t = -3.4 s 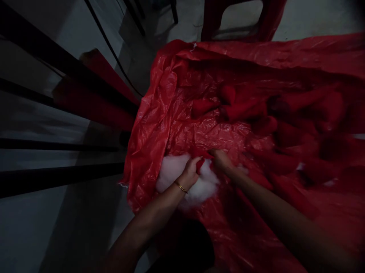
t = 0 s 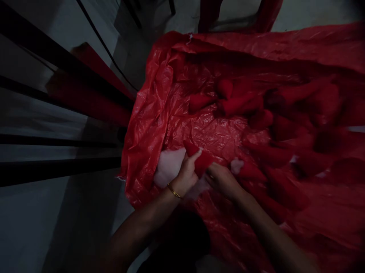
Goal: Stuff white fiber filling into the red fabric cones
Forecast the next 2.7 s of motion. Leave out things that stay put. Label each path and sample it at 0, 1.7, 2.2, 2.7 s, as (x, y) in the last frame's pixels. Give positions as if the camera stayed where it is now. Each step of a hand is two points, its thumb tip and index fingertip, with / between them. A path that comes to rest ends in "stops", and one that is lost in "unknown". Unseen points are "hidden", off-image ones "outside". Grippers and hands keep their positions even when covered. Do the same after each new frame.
red fabric cone: (201, 159) hidden (205, 161) (214, 163)
right hand: (205, 172)/(201, 163) (216, 180)/(207, 166) (219, 181)/(212, 173) (215, 181)/(208, 176)

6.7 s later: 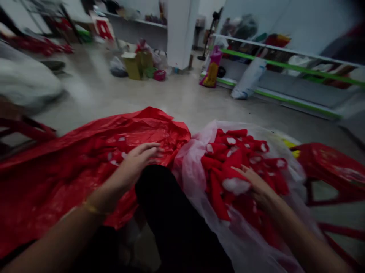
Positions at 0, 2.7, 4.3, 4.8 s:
red fabric cone: hidden (65, 213) (72, 215) (74, 216)
left hand: (159, 149)/(160, 147) (64, 209)/(68, 208) (70, 213)/(73, 210) (70, 211)/(73, 210)
right hand: (228, 168)/(227, 167) (78, 209)/(74, 207) (87, 211)/(80, 215) (91, 216)/(82, 220)

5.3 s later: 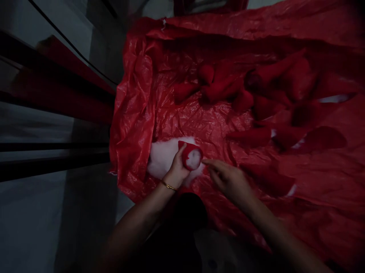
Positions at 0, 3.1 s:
red fabric cone: (252, 136) (269, 156)
right hand: (208, 168)/(202, 159) (267, 169)/(268, 177)

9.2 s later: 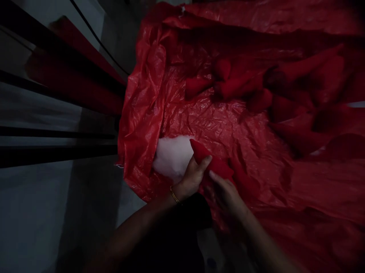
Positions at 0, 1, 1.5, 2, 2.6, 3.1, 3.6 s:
red fabric cone: (210, 162) (212, 169) (213, 171) (216, 168) (215, 168) (217, 171) (215, 169)
left hand: (210, 156)/(211, 154) (217, 161)/(210, 149) (219, 161)/(219, 162) unknown
right hand: (206, 171)/(207, 185) (203, 176)/(204, 185) (257, 173)/(257, 165) (226, 192)/(218, 183) (219, 191)/(214, 184) (216, 192)/(216, 196) (214, 188)/(213, 189)

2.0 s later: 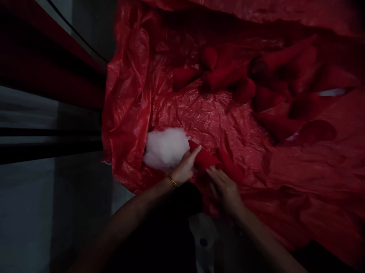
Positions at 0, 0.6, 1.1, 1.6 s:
right hand: (213, 179)/(205, 171) (207, 178)/(203, 172) (205, 180)/(205, 184) (202, 176)/(202, 177)

